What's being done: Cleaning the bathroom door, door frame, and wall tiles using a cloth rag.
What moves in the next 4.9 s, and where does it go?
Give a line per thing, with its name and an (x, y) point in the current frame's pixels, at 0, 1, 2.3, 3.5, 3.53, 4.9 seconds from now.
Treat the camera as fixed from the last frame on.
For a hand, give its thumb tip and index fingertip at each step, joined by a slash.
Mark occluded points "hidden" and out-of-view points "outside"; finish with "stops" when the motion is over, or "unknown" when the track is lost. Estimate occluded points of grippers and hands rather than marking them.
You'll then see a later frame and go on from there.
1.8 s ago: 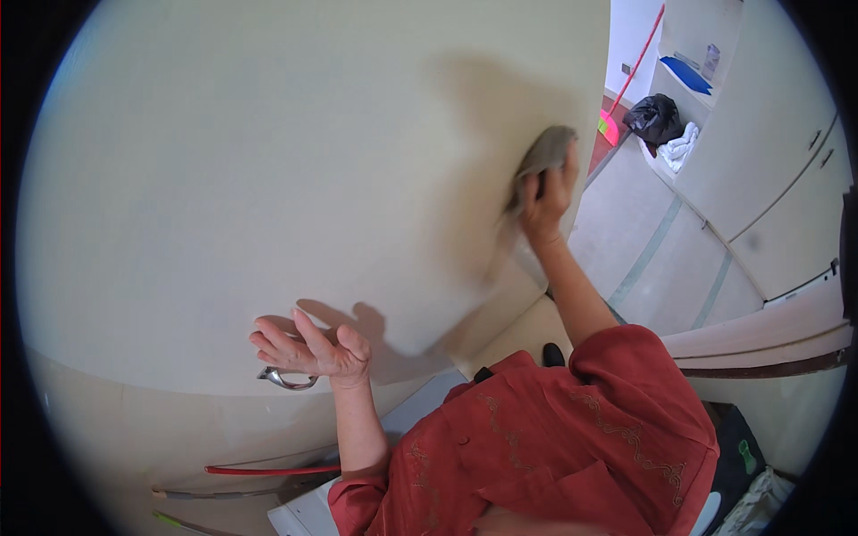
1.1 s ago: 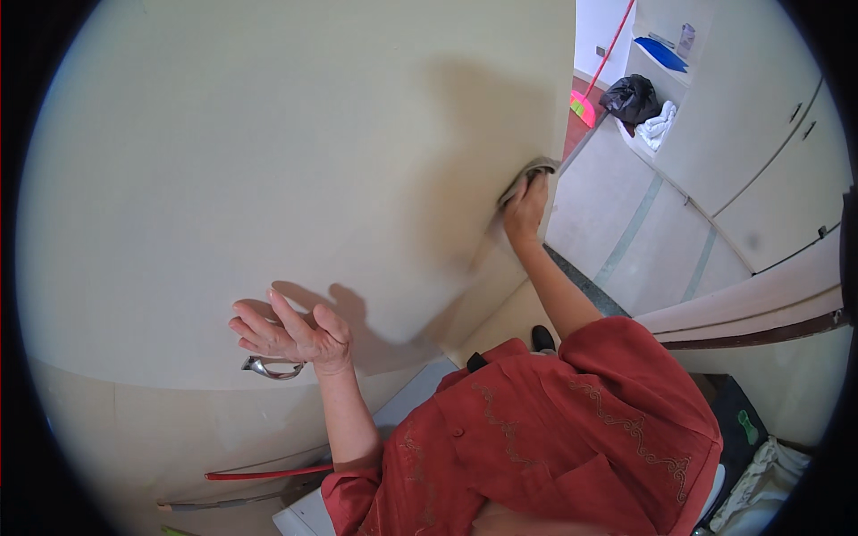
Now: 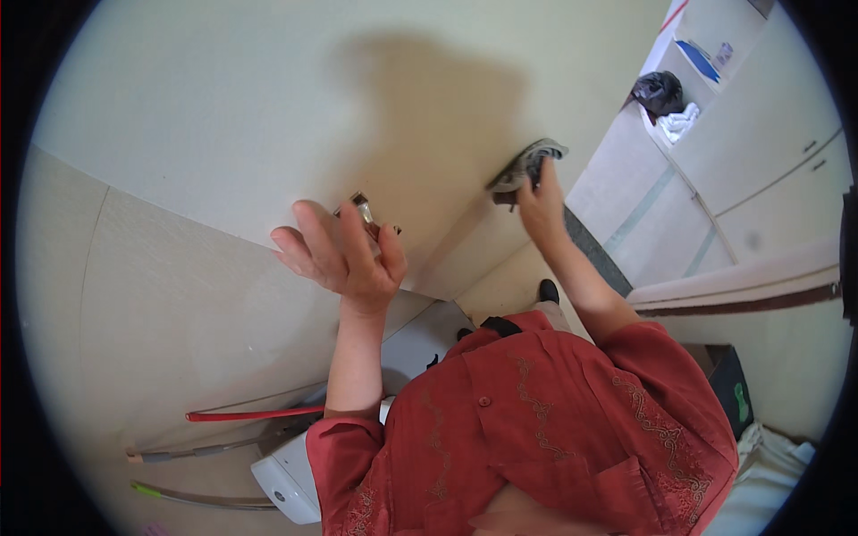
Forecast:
gray striped cloth rag: (526, 167) (406, 246) (483, 215) (547, 148) (552, 149) (575, 166)
left hand: (382, 227)/(334, 200) (362, 194)/(340, 143) (341, 204)/(319, 147) (479, 227)/(487, 197) (478, 226)/(486, 197) (460, 241)/(449, 218)
right hand: (515, 176)/(531, 161) (401, 259)/(418, 244) (464, 215)/(478, 212) (524, 166)/(551, 146) (529, 166)/(554, 147) (565, 172)/(579, 164)

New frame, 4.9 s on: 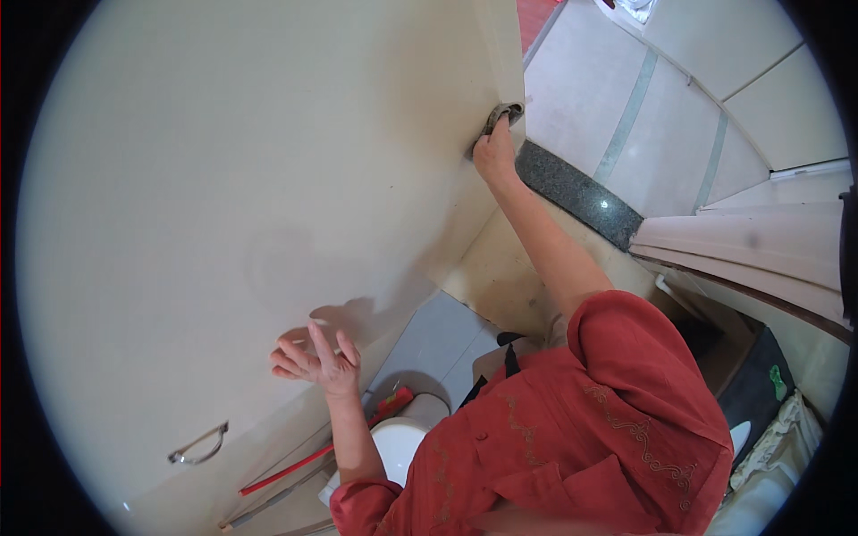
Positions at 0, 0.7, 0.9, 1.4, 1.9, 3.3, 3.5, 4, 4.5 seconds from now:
gray striped cloth rag: (500, 119) (469, 141) (428, 171) (381, 215) (297, 328) (341, 290) (442, 131) (501, 150) (399, 251)
left hand: (338, 333)/(308, 321) (358, 329)/(317, 327) (366, 342)/(315, 340) (373, 340)/(325, 336) (325, 424)/(269, 409) (325, 381)/(279, 388) (364, 332)/(326, 332) (368, 315)/(333, 313) (371, 316)/(336, 313)
right hand: (485, 136)/(506, 112) (457, 167)/(455, 150) (449, 172)/(433, 166) (380, 212)/(357, 231) (293, 312)/(278, 345) (354, 280)/(329, 306) (428, 143)/(430, 126) (489, 155)/(493, 138) (382, 249)/(391, 249)

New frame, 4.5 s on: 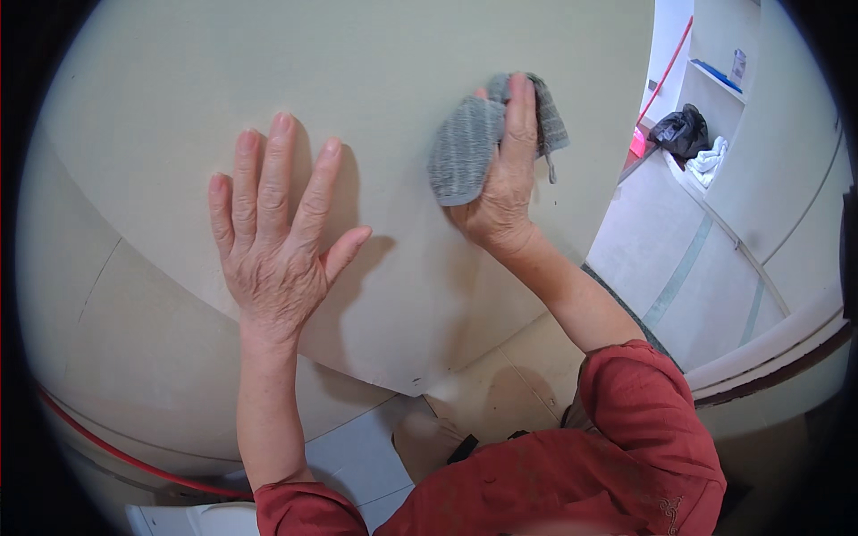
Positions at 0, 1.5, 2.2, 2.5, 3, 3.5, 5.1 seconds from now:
gray striped cloth rag: (489, 137) (450, 215) (365, 168) (340, 143) (430, 229) (536, 191) (532, 300)
left hand: (369, 221)/(331, 142) (357, 227)/(371, 210) (282, 259)/(272, 214) (209, 324)/(196, 204) (253, 319)/(226, 191) (352, 257)/(310, 188) (366, 260)/(329, 207)
right hand: (454, 146)/(502, 84) (542, 187)/(524, 184) (367, 203)/(361, 141) (345, 197)/(320, 160) (410, 276)/(402, 257) (509, 215)/(529, 186) (526, 295)/(526, 290)

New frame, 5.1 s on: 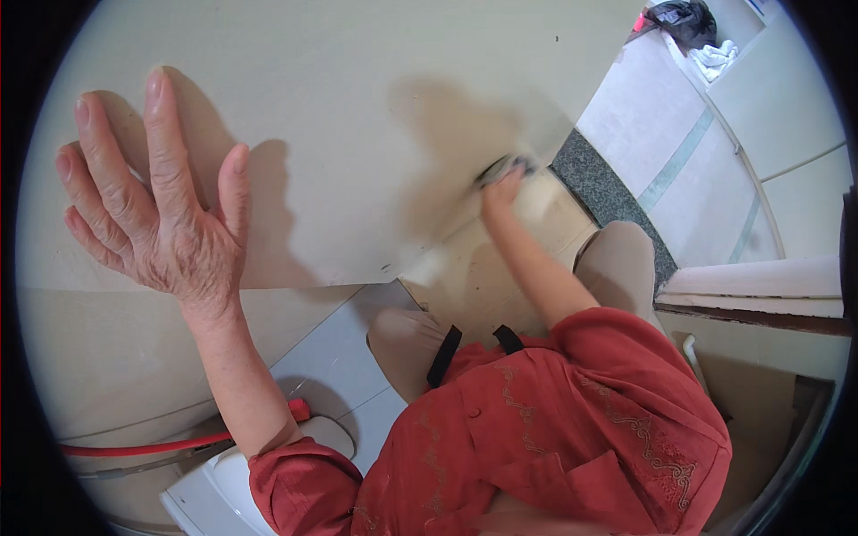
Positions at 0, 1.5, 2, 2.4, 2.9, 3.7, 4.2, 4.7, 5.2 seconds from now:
gray striped cloth rag: (503, 170) (349, 310) (447, 192) (504, 169) (519, 151) (532, 275) (637, 165) (746, 207) (761, 460)
left hand: (230, 160)/(156, 105) (292, 195)/(257, 157) (287, 196)/(255, 155) (287, 199)/(252, 158) (258, 243)/(210, 211) (282, 346)/(245, 267) unknown
right hand: (496, 164)/(494, 159) (357, 287)/(346, 293) (448, 161)/(429, 165) (507, 149)/(500, 147) (527, 135)/(523, 131) (533, 280)/(532, 257) (653, 153)/(630, 130) (770, 186)/(741, 144) (797, 435)/(807, 365)

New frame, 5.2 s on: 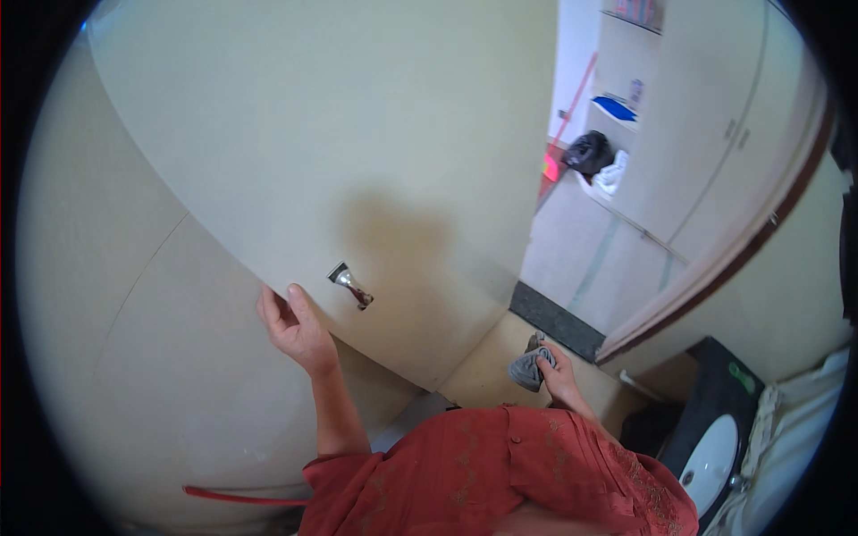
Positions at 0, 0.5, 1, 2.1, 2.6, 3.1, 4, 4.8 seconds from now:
gray striped cloth rag: (532, 364) (536, 350) (566, 339) (727, 119) (688, 214) (611, 326) (606, 333) (596, 341)
cream and dark red door: (369, 181) (363, 155) (412, 151) (592, 130) (580, 119) (573, 116) (557, 106) (581, 132)
left hand: (291, 291)/(270, 274) (302, 301)/(272, 276) (400, 331)/(342, 264) (600, 231)/(613, 188) (615, 240)/(627, 193) (619, 232)/(629, 197) (627, 218)/(632, 189) (633, 335)/(644, 331)
right hand: (540, 356)/(539, 343) (542, 353)/(549, 331) (568, 350)/(584, 320) (717, 147)/(732, 86) (675, 230)/(709, 191) (604, 325)/(638, 314) (594, 333)/(622, 321) (595, 341)/(624, 337)

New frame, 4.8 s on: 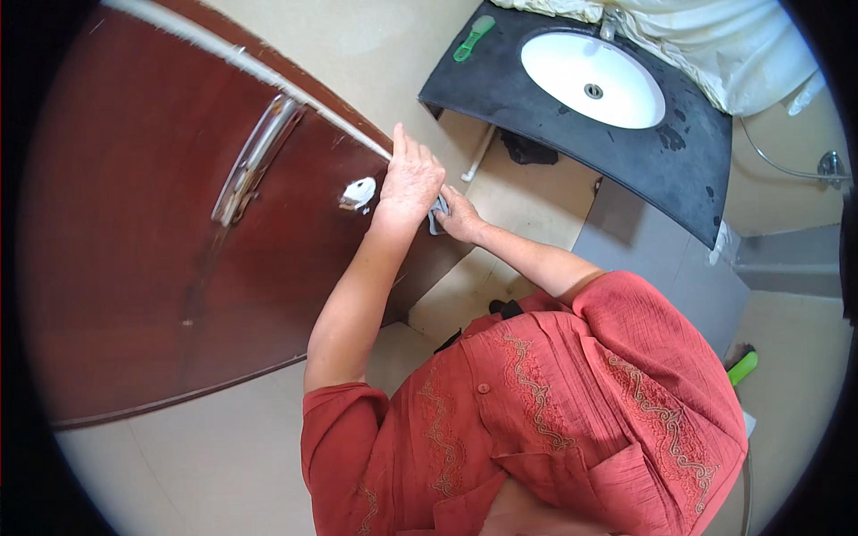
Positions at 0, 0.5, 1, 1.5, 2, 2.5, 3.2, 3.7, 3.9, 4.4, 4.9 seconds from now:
gray striped cloth rag: (437, 212) (450, 209) (456, 216) (466, 220) (433, 239) (401, 188) (319, 124) (271, 262) (287, 252) (245, 221) (192, 293)
cream and dark red door: (214, 234) (269, 275) (337, 248) (367, 236) (242, 331) (188, 241) (164, 258) (171, 264) stops
left hand: (431, 173)/(426, 159) (421, 192)/(415, 184) (415, 197)/(414, 180) (418, 195)/(416, 182) (441, 186)/(439, 159) (209, 195)/(176, 183) (181, 179)/(143, 155) (177, 177)/(143, 149) (176, 184)/(142, 155) (170, 189)/(143, 159) (198, 320)/(164, 331)
right hand: (437, 213)/(432, 179) (449, 236)/(446, 206) (460, 237)/(453, 212) (466, 239)/(461, 221) (432, 225)/(431, 221) (395, 174)/(393, 172) (330, 141)/(326, 91) (284, 276)/(257, 273) (312, 240)/(283, 253) (268, 227)/(247, 226) (216, 311)/(192, 324)

